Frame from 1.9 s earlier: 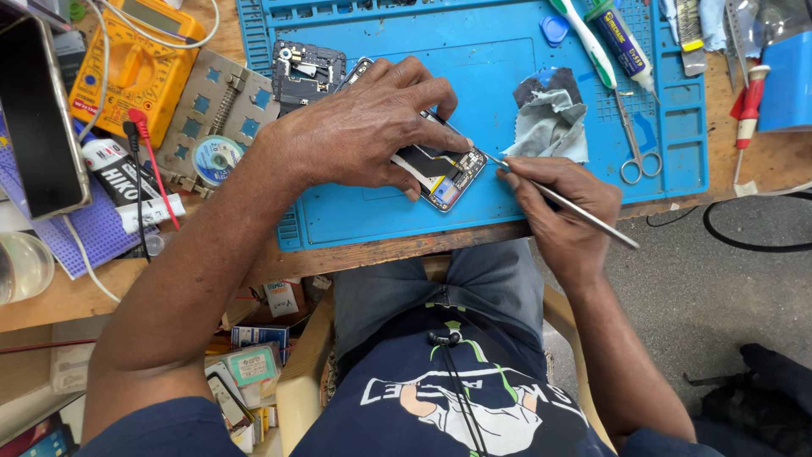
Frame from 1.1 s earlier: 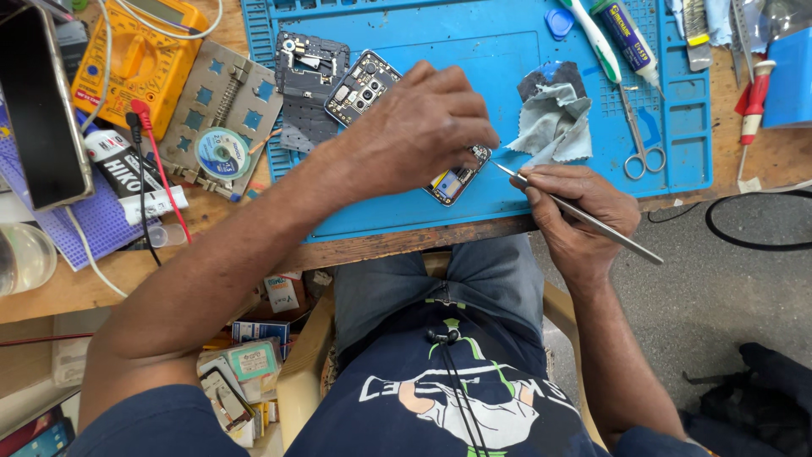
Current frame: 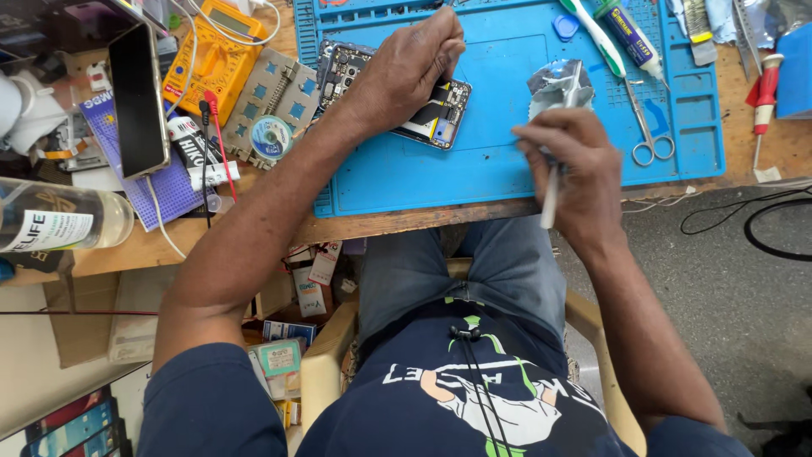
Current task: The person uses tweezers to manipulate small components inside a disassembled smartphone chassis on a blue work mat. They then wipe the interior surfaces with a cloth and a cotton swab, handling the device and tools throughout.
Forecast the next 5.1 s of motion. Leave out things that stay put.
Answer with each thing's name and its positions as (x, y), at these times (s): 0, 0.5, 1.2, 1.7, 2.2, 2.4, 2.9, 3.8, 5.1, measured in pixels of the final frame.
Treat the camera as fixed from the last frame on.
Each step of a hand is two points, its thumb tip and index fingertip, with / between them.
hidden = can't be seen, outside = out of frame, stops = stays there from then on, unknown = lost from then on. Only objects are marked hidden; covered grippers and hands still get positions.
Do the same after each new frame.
open smartphone chassis: (395, 95) (395, 95) (408, 90) (178, 79) (370, 102) (432, 109) (448, 127) stops
long metal tweezers: (560, 150) (570, 158) (671, 187) (684, 158) (687, 198) (724, 222) (581, 182) (548, 163) (600, 110)
light grey cleaning cloth: (558, 99) (558, 99) (558, 99) (558, 99) (642, 81) (669, 67) stops
small worn black sheet: (557, 76) (557, 76) (557, 76) (557, 76) (606, 100) (592, 111) stops
left hand: (463, 44)/(446, 52) (452, 7)/(446, 37) (410, 124)/(449, 44) (217, 114)/(187, 81) unknown
right hand: (517, 142)/(515, 124) (539, 155)/(555, 154) (686, 184)/(660, 149) (705, 201)/(669, 126) (641, 158)/(638, 125) (664, 163)/(663, 127) (559, 161)/(564, 144) (528, 147)/(530, 128) (567, 85)/(560, 97)

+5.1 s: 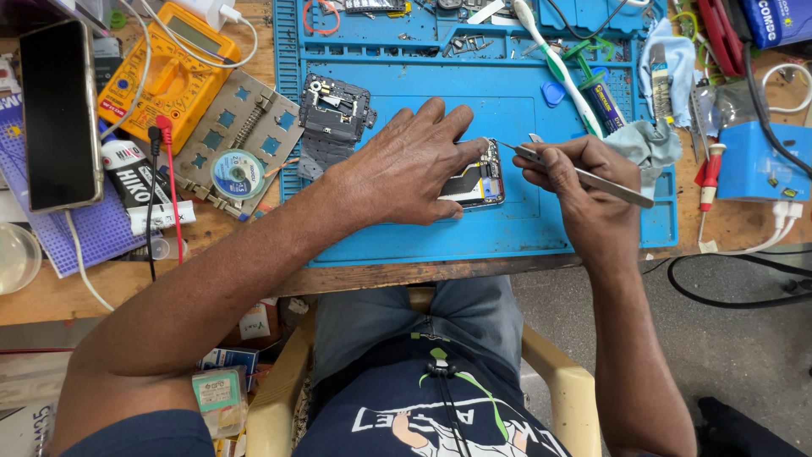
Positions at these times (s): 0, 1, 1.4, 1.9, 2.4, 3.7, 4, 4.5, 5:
long metal tweezers: (576, 174) (586, 172) (604, 176) (605, 171) (602, 165) (551, 260) (550, 261) (537, 260) (539, 259)
left hand: (452, 223)/(477, 150) (479, 126)/(480, 133) (489, 125)/(484, 132) (491, 123)/(481, 118) (481, 82)/(474, 86) (441, 208)/(463, 149) (445, 209)/(462, 148) (443, 206)/(457, 143) (445, 205)/(457, 141)
right hand: (549, 147)/(539, 154) (577, 147)/(560, 153) (608, 153)/(589, 153) (611, 148)/(595, 141) (607, 145)/(584, 136) (521, 227)/(527, 218) (520, 228)/(524, 218) stops

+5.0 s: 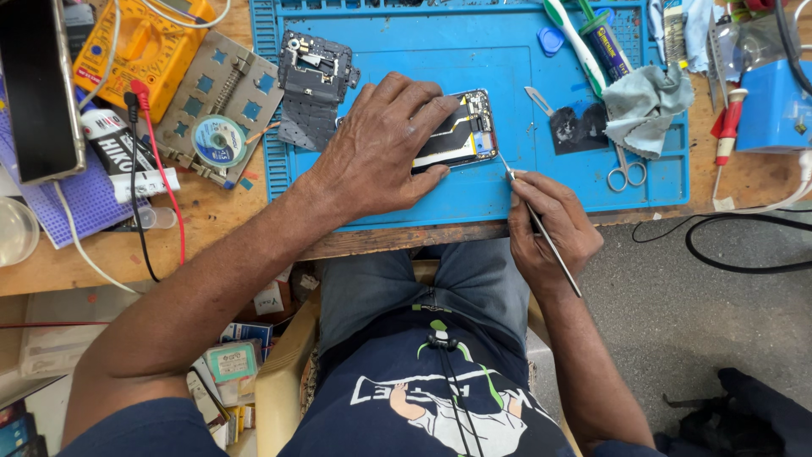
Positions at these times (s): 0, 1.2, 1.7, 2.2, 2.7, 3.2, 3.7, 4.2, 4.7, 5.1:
long metal tweezers: (539, 223) (539, 167) (538, 168) (505, 191) (508, 184) (586, 122) (585, 104) (587, 85) stops
left hand: (441, 171)/(451, 101) (453, 150)/(465, 72) (454, 154)/(466, 88) (455, 155)/(467, 90) (455, 152)/(468, 86) stops
right hand: (514, 191)/(518, 183) (504, 144)/(509, 124) (501, 146)/(505, 123) (485, 159)/(490, 129) (487, 153)/(490, 124) (541, 104)/(527, 101) (532, 91)/(519, 96) (531, 82)/(520, 88) stops

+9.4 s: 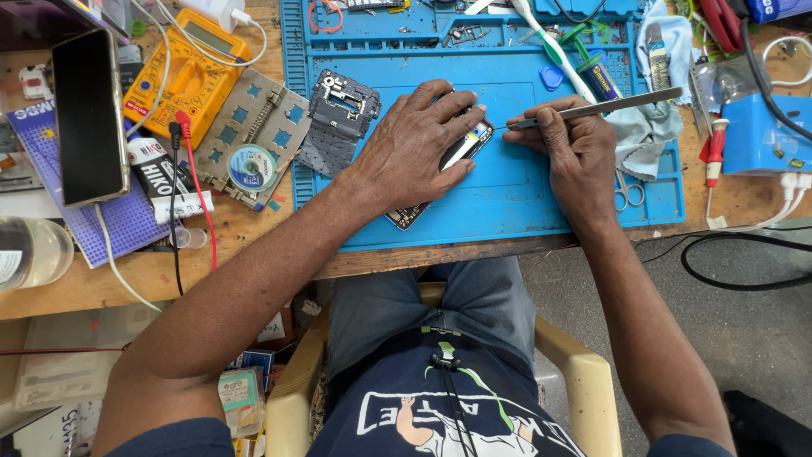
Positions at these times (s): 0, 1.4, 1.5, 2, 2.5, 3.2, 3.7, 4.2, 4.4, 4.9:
long metal tweezers: (589, 109) (653, 150) (649, 148) (641, 149) (637, 147) stops
left hand: (466, 166)/(477, 111) (464, 111)/(465, 117) (456, 106)/(456, 117) (446, 107)/(445, 120) (448, 102)/(456, 110) (441, 106)/(448, 115) (448, 104)/(449, 114) (452, 102)/(457, 104) (448, 99)/(451, 108) (447, 99)/(451, 108)
right hand: (541, 110)/(528, 116) (631, 131)/(609, 128) (623, 128)/(603, 125) (612, 131)/(589, 127) (607, 129)/(585, 126) stops

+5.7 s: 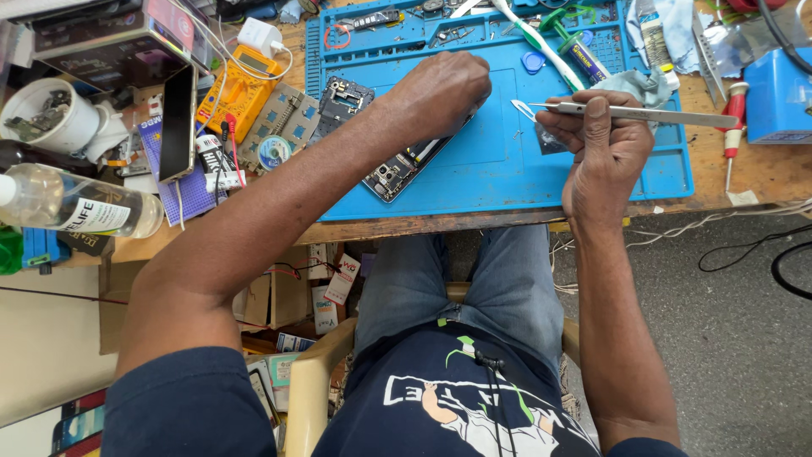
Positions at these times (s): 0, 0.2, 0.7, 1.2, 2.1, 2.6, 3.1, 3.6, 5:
long metal tweezers: (634, 113) (634, 115) (637, 113) (639, 113) (601, 107) (572, 100) stops
left hand: (465, 97)/(467, 105) (459, 97)/(464, 106) (478, 100)/(471, 99) (466, 105)/(463, 111) (480, 248)/(466, 235) (436, 199)/(441, 154) stops
right hand: (598, 98)/(581, 100) (601, 100)/(584, 99) (601, 98)/(587, 98) (602, 100)/(589, 101) (546, 114)/(542, 107) (520, 111)/(523, 109) (527, 109)/(531, 106) stops

